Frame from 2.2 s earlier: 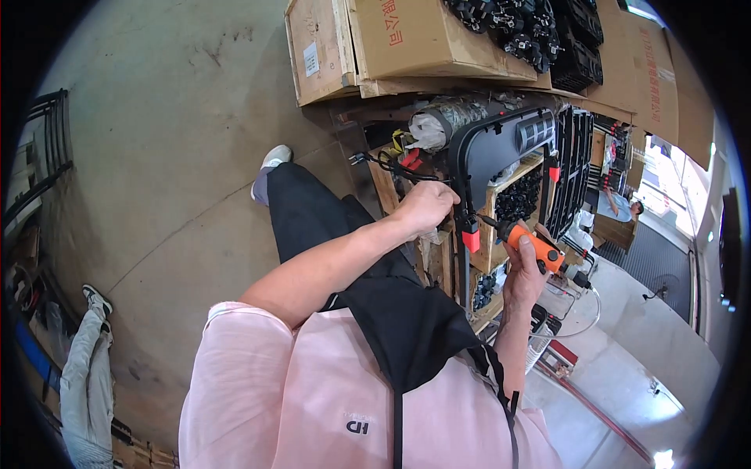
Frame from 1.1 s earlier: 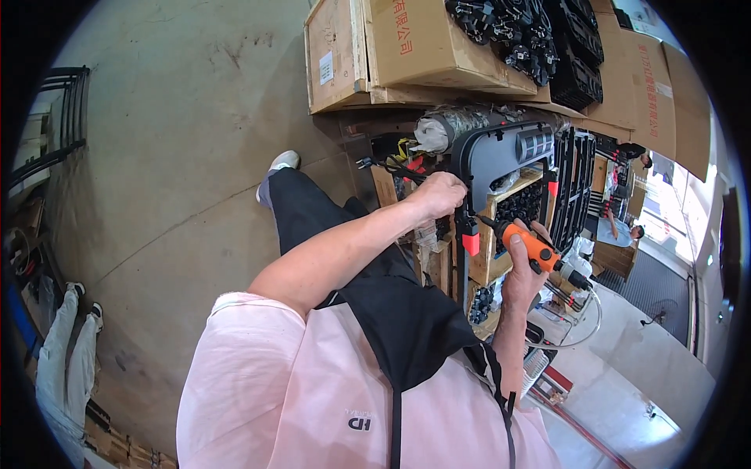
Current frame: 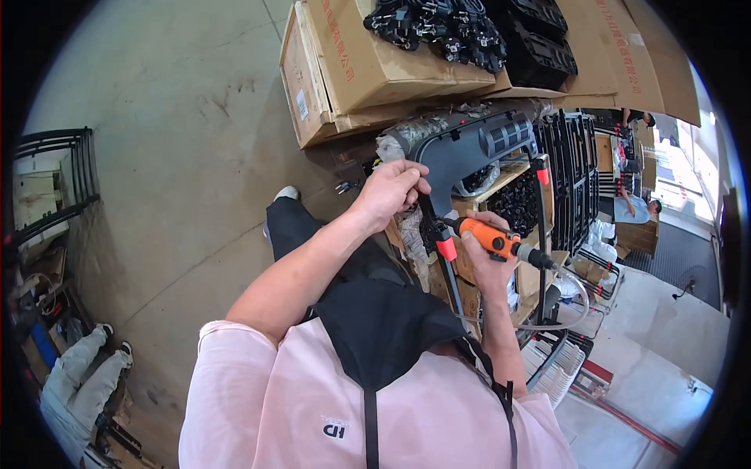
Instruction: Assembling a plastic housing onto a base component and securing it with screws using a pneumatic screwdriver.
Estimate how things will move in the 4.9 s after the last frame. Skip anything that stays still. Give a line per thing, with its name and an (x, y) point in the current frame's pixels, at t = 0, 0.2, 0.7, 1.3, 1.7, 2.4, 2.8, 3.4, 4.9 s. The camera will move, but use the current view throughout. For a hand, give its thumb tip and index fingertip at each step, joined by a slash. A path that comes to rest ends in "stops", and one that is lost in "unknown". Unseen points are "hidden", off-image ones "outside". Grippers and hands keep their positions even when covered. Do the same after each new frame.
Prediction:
orange pneumatic screwdriver: (490, 239) (488, 241) (481, 243) (493, 251) (493, 240) (474, 218) (467, 217) (472, 220) (490, 163)
handful of small black screws: (419, 179) (415, 196) (408, 225) (418, 215) (421, 210) (407, 216) (401, 200) (400, 198) (429, 192)
left hand: (418, 171)/(426, 175) (409, 186)/(417, 191) (409, 215)/(413, 224) (422, 197)/(427, 209) (426, 196)/(433, 206) (414, 206)/(418, 214) (409, 189)/(410, 200) (407, 183)/(409, 197) (438, 183)/(442, 197)
right hand: (466, 238)/(481, 217) (464, 239)/(477, 218) (459, 239)/(472, 220) (472, 246)/(494, 222) (470, 231)/(494, 210) (448, 209)/(463, 192) (445, 215)/(461, 189) (447, 211)/(464, 195) (470, 152)/(480, 141)

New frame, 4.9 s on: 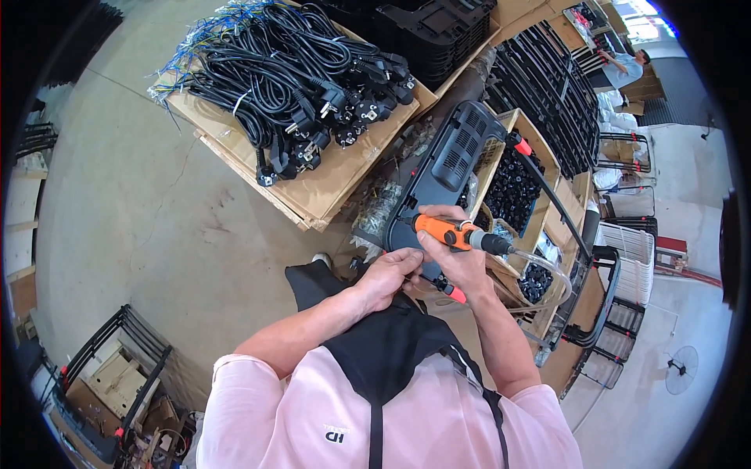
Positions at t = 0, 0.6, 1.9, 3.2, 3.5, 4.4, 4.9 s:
orange pneumatic screwdriver: (447, 232) (450, 232) (566, 179) (540, 130) (557, 137) (534, 111) (529, 105)
handful of small black screws: (413, 266) (393, 268) (497, 197) (492, 166) (489, 154) (494, 174) (492, 184)
left hand: (416, 254)/(426, 262) (392, 250)/(401, 258) (497, 179)/(503, 184) (490, 147)/(496, 153) (484, 134)/(491, 138) (490, 156)/(501, 164) (491, 170)/(499, 177)
right hand: (423, 236)/(429, 213) (424, 236)/(437, 206) (553, 172)/(559, 158) (527, 133)/(529, 120) (543, 134)/(545, 119) (519, 111)/(522, 98) (513, 108)/(514, 100)

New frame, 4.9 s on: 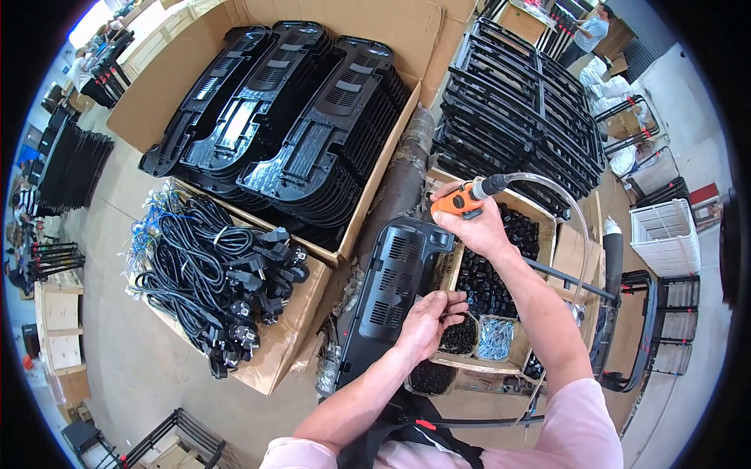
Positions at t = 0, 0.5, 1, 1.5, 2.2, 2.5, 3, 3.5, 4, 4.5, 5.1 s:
orange pneumatic screwdriver: (461, 199) (471, 211) (479, 267) (455, 257) (412, 226) (412, 228) (459, 272) (539, 427) (567, 401) (561, 395) (559, 381)
handful of small black screws: (446, 308) (433, 312) (411, 287) (406, 279) (401, 330) (392, 356) (344, 364) (417, 388) (426, 372) hidden hidden
left hand: (442, 292)/(456, 295) (430, 294)/(442, 292) (394, 262)/(410, 265) (388, 259)/(406, 255) (392, 310)/(409, 311) (382, 337)/(399, 337) (334, 350)/(347, 349) (424, 375)/(433, 378) (437, 368)/(429, 366) (474, 297)/(464, 284) (471, 281)/(461, 272)
right hand: (439, 217)/(441, 201) (446, 224)/(452, 193) (451, 283)/(457, 241) (427, 270)/(434, 231) (392, 243)/(395, 223) (391, 244)/(394, 222) (423, 278)/(440, 242) (522, 420)/(547, 399) (556, 399)/(571, 378) (553, 395)/(563, 376) (550, 381)/(558, 363)

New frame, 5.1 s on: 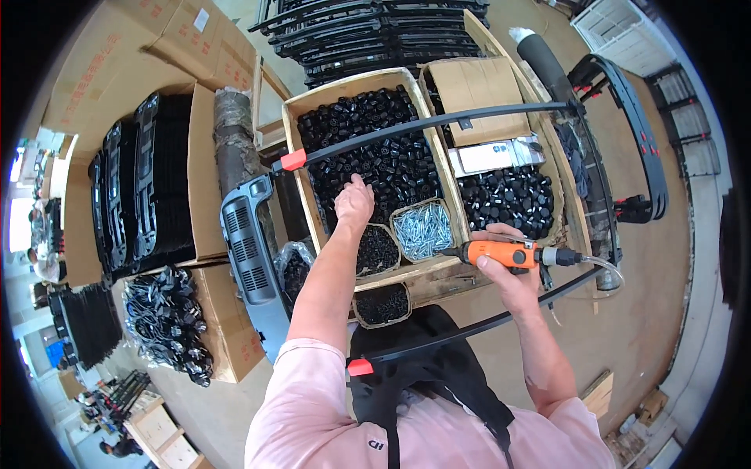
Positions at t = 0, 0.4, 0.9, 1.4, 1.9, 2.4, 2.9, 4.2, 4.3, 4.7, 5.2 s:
orange pneumatic screwdriver: (505, 253) (478, 218) (418, 188) stops
small black plastic knob: (357, 184) (359, 198) (344, 293) (356, 316) (346, 320) (345, 314) (331, 318) (254, 333) stops
small black plastic knob: hidden (361, 207) (346, 305) (356, 331) (346, 333) (346, 326) (339, 333) hidden hidden (280, 336) (286, 337)
silver screws: hidden hidden hidden hidden (417, 216) (372, 263) (335, 305) hidden hidden (274, 332) (280, 335)
left hand: (371, 187)/(356, 185) (347, 188)/(351, 191) (333, 291)/(346, 279) (349, 310)/(363, 306) (339, 318)/(350, 309) (338, 313)/(349, 303) (326, 317)/(338, 306) (282, 359)/(294, 351) (279, 358)/(291, 350) (276, 343)/(287, 333) (281, 337)/(294, 334)
right hand: (482, 262)/(492, 228) (448, 223)/(459, 195) (412, 200)/(415, 196) (429, 232)/(418, 226) (418, 224)/(417, 219) (375, 256)/(368, 261) (337, 301)/(335, 300) (270, 333)/(254, 320) (265, 329)/(251, 315) (270, 330)/(270, 323) (277, 334)/(278, 327)

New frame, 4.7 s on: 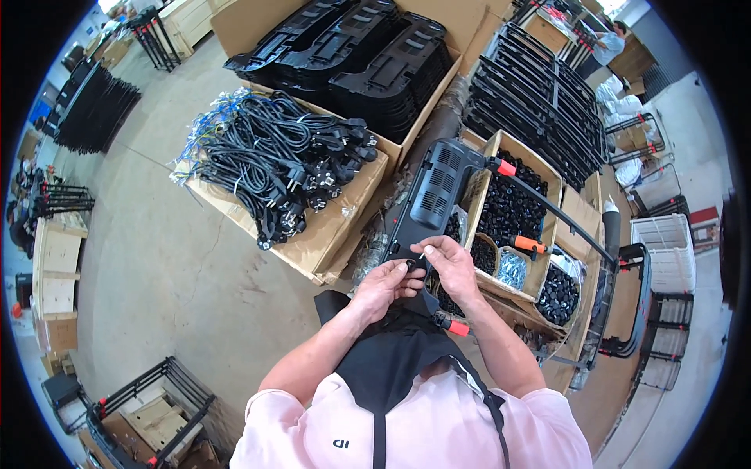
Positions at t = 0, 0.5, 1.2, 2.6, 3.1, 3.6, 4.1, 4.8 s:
small black plastic knob: (418, 261) (421, 265) (440, 169) hidden hidden hidden hidden hidden
handful of small black screws: hidden hidden hidden hidden hidden (469, 249) (476, 251) (467, 268)
left hand: (404, 264)/(412, 265) (415, 263)/(425, 268) (405, 258)/(419, 262) (458, 284)/(462, 292) (462, 278)/(466, 283) (465, 254)/(471, 258) (465, 239)/(476, 243) (471, 255)/(472, 258)
right hand: (428, 248)/(423, 244) (427, 257)/(423, 253) (440, 181)/(442, 169) (477, 260)/(472, 254) (465, 260)/(459, 255) (472, 260)/(471, 255) (484, 251)/(481, 244) (514, 247)/(515, 245)

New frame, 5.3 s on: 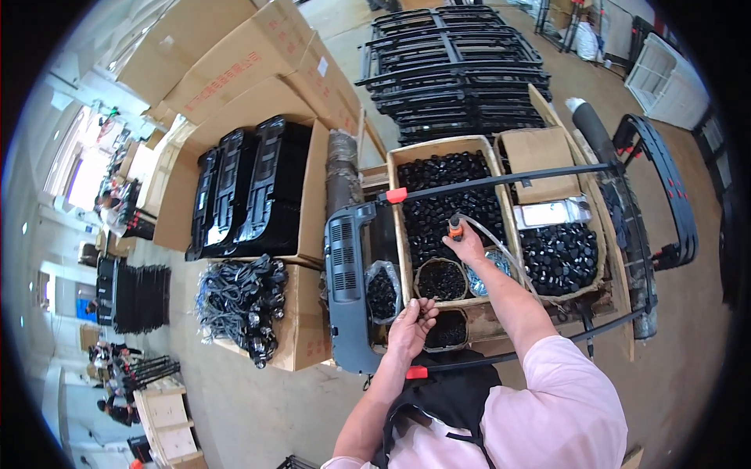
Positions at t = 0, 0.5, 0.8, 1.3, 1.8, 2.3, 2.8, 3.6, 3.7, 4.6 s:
orange pneumatic screwdriver: (455, 230) (480, 238) (468, 263) (391, 287) (367, 268) (334, 224) (326, 223) (318, 217) (323, 224) (336, 262)
handful of small black screws: (421, 313) (419, 318) (404, 307) (374, 301) (369, 289) (373, 302) (375, 305) (365, 300) (363, 296) (354, 282)
left hand: (413, 301)/(425, 301) (408, 303)/(421, 302) (392, 289)/(406, 288) (360, 286)/(373, 285) (356, 278)/(370, 272) (367, 289)/(378, 285) (369, 293)/(380, 290) (357, 289)/(365, 285) (353, 285)/(360, 281) (341, 274)/(349, 266)
right hand: (447, 239)/(455, 221) (463, 245)/(470, 221) (452, 269)/(458, 244) (382, 293)/(390, 264) (359, 272)/(368, 245) (328, 235)/(334, 211) (322, 235)/(324, 213) (318, 234)/(318, 216) (320, 239)/(321, 218) (331, 270)/(336, 241)

